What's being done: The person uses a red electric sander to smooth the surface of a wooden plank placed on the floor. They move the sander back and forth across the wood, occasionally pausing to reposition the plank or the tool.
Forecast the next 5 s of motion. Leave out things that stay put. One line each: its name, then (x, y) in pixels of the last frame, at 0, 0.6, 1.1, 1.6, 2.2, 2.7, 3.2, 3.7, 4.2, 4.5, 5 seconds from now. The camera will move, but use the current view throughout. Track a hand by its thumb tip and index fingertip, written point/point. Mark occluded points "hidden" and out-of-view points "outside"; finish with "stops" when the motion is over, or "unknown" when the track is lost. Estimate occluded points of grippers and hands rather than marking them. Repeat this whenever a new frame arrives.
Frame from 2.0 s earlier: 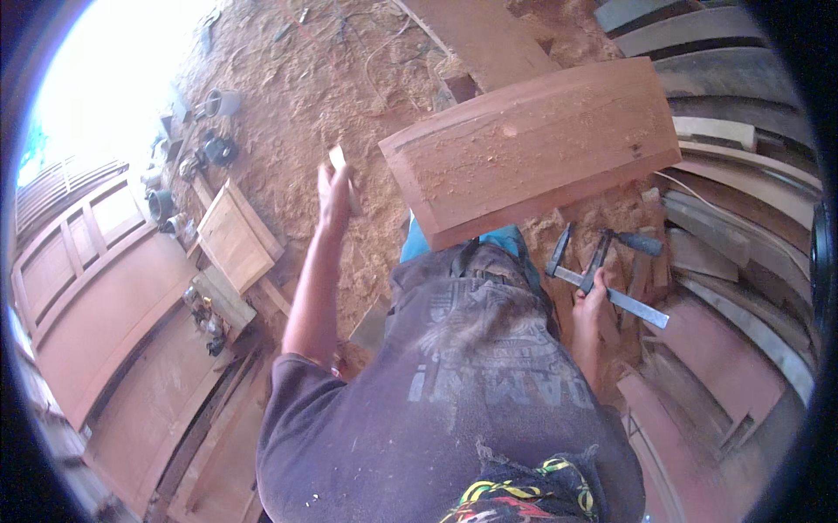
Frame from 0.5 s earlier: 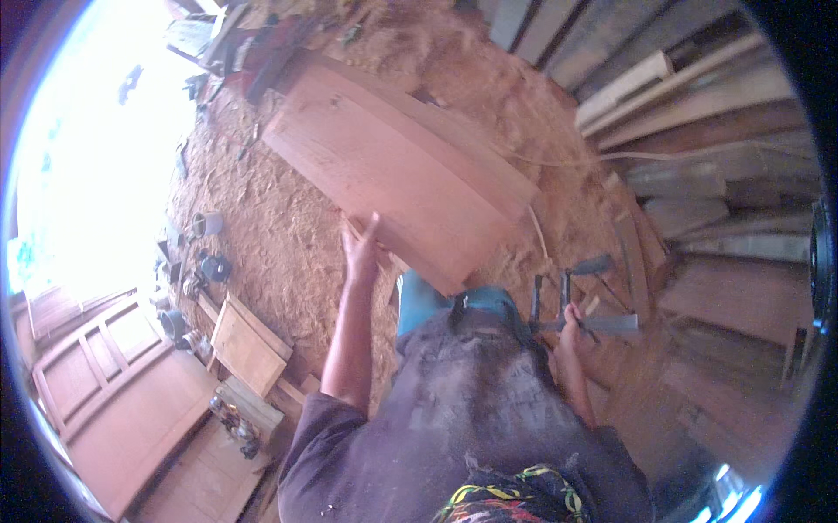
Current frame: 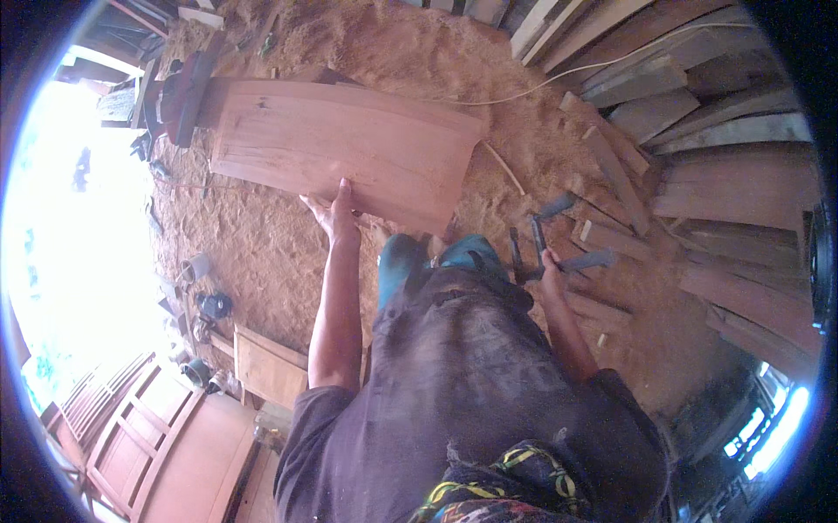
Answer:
wide reddish wooden plank: (347, 150) (343, 146) (356, 144) (338, 135) stops
metal F-clamp: (543, 248) (543, 224) (548, 225) (517, 194) (467, 146) (464, 150) (469, 148) (487, 145) (488, 154) (483, 149) (485, 142)
small pale wood block: (318, 205) (329, 194) (318, 200) (427, 134) (441, 127) (437, 118) (419, 133) (397, 146) stops
left hand: (345, 181)/(300, 191) (353, 174)/(308, 186) (344, 185)/(305, 183) (434, 155)/(406, 113) (433, 153)/(422, 125) (429, 149)/(418, 118) (423, 151)/(393, 116) (480, 141)/(438, 102) (481, 140)/(458, 117) (478, 141)/(469, 124) (481, 143)/(471, 133)
right hand: (543, 248)/(541, 245) (542, 219)/(543, 214) (548, 223)/(544, 216) (515, 192)/(510, 184) (467, 154)/(462, 148) (457, 161)/(461, 139) (480, 163)/(482, 160) (495, 157)/(497, 164) (498, 171)/(488, 165) (483, 162)/(482, 166) (482, 158)/(488, 163)

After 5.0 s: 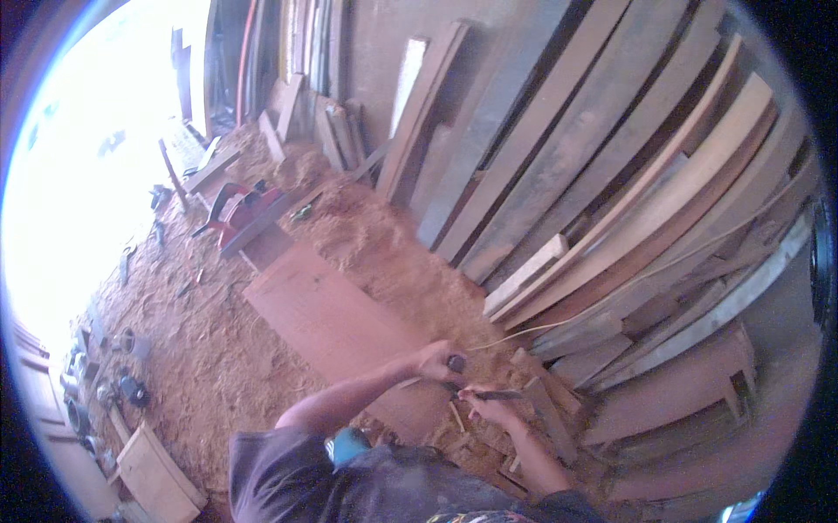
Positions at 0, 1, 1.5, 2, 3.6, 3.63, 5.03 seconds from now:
metal F-clamp: (465, 386) (488, 390) (480, 392) (462, 392) (470, 411) (469, 409) (455, 381)
red electric sander (planer): (246, 216) (246, 216) (246, 216) (246, 216) (246, 216) (246, 216) (278, 243)
left hand: (467, 386)/(461, 378) (486, 380)/(476, 364) (483, 382)/(467, 369) (461, 386)/(461, 374) (450, 403)/(463, 393) (445, 403)/(462, 395) (273, 253)/(270, 245)
right hand: (460, 397)/(462, 402) (477, 393)/(483, 392) (468, 400)/(474, 394) (462, 402)/(467, 397) (468, 394)/(465, 403) (466, 393)/(462, 402) (360, 346)/(365, 340)

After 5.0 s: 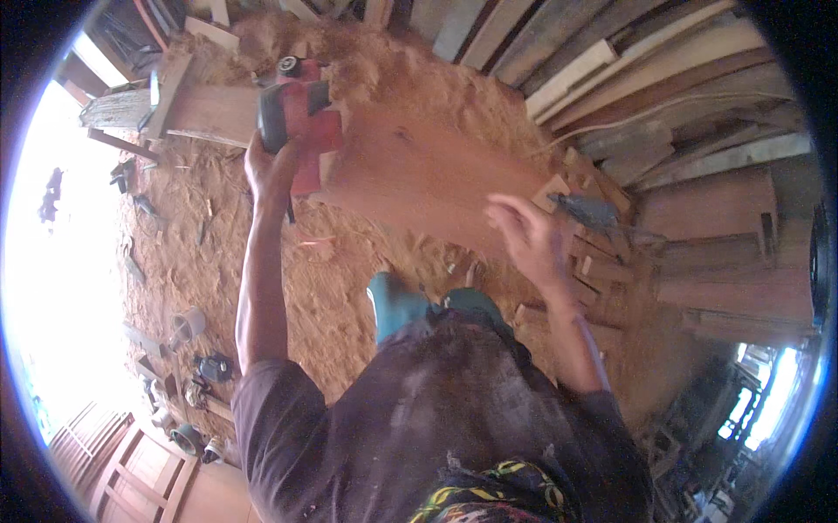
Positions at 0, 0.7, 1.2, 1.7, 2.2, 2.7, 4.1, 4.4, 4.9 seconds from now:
red electric sander (planer): (296, 124) (464, 334) (564, 319) (580, 286) (537, 272) (468, 244) (452, 239) (578, 283) (534, 266)
left hand: (296, 139)/(284, 132) (479, 341)/(441, 340) (481, 333)/(439, 326) (554, 308)/(495, 288) (505, 295)/(451, 278) (417, 276)/(397, 259) (396, 277)/(378, 258) (533, 330)/(497, 288) (502, 304)/(450, 276)
right hand: (495, 211)/(490, 199) (437, 359)/(425, 318) (546, 329)/(536, 304) (581, 297)/(577, 292) (536, 297)/(537, 287) (456, 273)/(455, 264) (435, 273)/(433, 263) (574, 308)/(573, 299) (531, 292)/(537, 290)

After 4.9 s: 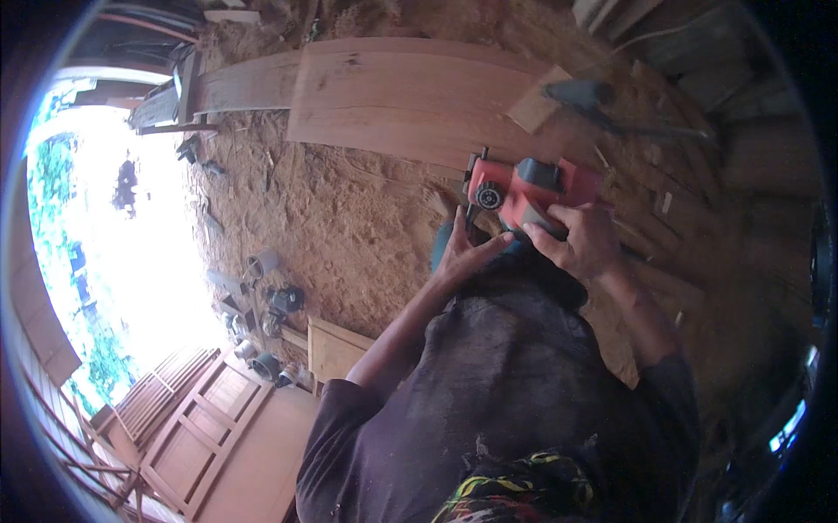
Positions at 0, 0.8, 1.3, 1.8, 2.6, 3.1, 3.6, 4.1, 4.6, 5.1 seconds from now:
red electric sander (planer): (530, 192) (304, 143) (477, 178) (582, 212) (467, 171) (340, 145) (457, 193) (588, 210) (562, 204) (445, 165)
left hand: (510, 240)/(465, 206) (280, 186)/(283, 176) (439, 224)/(435, 202) (551, 258)/(533, 222) (443, 209)/(429, 186) (307, 183)/(313, 176) (420, 233)/(415, 210) (565, 254)/(525, 223) (539, 242)/(506, 220) (425, 202)/(407, 183)
right hand: (529, 227)/(548, 226) (256, 178)/(273, 165) (454, 212)/(467, 186) (592, 249)/(610, 250) (451, 200)/(480, 203) (291, 171)/(318, 162) (427, 233)/(452, 220) (601, 244)/(616, 247) (572, 237)/(587, 239) (431, 187)/(460, 188)

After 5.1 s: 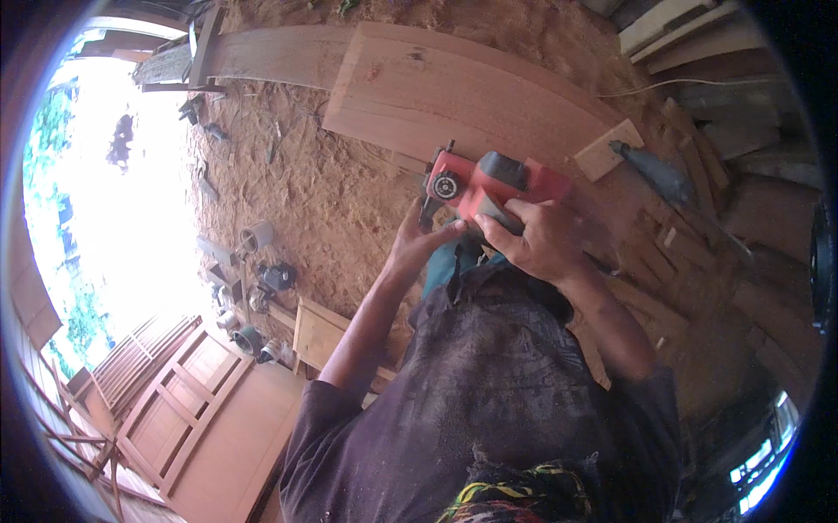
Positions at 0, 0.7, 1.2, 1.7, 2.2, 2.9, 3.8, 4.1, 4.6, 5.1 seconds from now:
red electric sander (planer): (492, 191) (323, 133) (450, 232) (588, 266) (608, 261) (546, 224) (373, 144) (557, 234) (586, 250) (454, 177)
left hand: (465, 225)/(442, 195) (293, 166)/(299, 157) (414, 261)/(409, 240) (551, 301)/(523, 250) (582, 297)/(547, 251) (521, 256)/(497, 219) (334, 182)/(339, 170) (510, 276)/(506, 230) (562, 285)/(519, 234) (434, 211)/(416, 177)
right hand: (484, 220)/(506, 221) (275, 157)/(303, 146) (416, 291)/(449, 260) (581, 325)/(595, 293) (612, 304)/(626, 301) (541, 269)/(564, 267) (332, 186)/(362, 175) (548, 280)/(564, 267) (586, 295)/(600, 290) (437, 215)/(465, 210)

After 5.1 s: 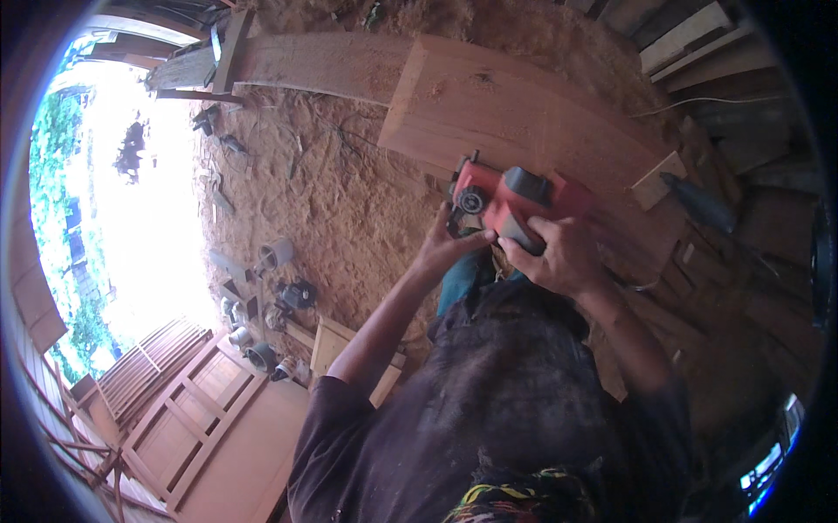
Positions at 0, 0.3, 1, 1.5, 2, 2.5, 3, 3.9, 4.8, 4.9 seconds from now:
red electric sander (planer): (515, 203) (443, 169) (465, 241) (594, 298) (659, 285) (646, 279) (620, 260) (477, 188) (524, 268) (554, 285)
left hand: (492, 236)/(468, 199) (411, 201)/(400, 177) (416, 262)/(412, 240) (542, 313)/(530, 278) (638, 313)/(595, 266) (627, 308)/(590, 268) (594, 290)/(569, 252) (442, 219)/(424, 188) (524, 193)/(526, 173) (597, 230)/(605, 210)
right hand: (507, 241)/(529, 237) (412, 201)/(441, 194) (429, 297)/(460, 280) (585, 354)/(598, 331) (665, 326)/(672, 322) (651, 320)/(662, 320) (619, 302)/(632, 301) (452, 221)/(480, 217) (481, 311)/(502, 296) (514, 328)/(531, 311)

